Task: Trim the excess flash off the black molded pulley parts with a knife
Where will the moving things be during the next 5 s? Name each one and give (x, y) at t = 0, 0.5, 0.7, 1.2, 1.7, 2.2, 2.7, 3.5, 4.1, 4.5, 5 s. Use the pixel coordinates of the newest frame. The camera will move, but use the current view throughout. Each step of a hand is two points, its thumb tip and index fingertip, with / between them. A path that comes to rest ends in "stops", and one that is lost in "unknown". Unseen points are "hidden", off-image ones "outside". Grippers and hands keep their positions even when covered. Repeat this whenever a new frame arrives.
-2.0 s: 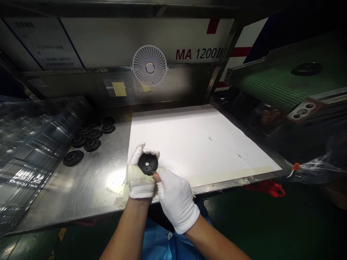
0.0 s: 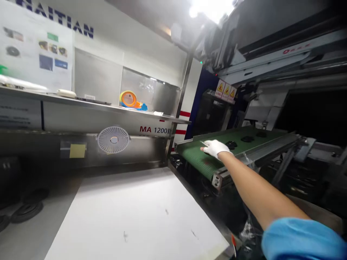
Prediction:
black molded pulley: hidden (191, 149) (136, 222) outside outside outside outside outside outside outside outside
small trimming knife: (203, 142) (192, 143) (135, 199) outside outside outside outside outside outside outside outside
right hand: (201, 149)/(205, 148) (192, 150)/(192, 150) (147, 206)/(142, 205) outside outside outside outside outside outside outside outside

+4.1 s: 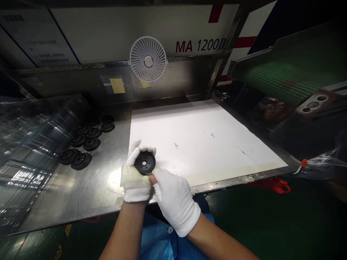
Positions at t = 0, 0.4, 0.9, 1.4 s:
right hand: (154, 176)/(155, 182) (157, 175)/(158, 181) (159, 173)/(160, 179) (160, 173)/(161, 177)

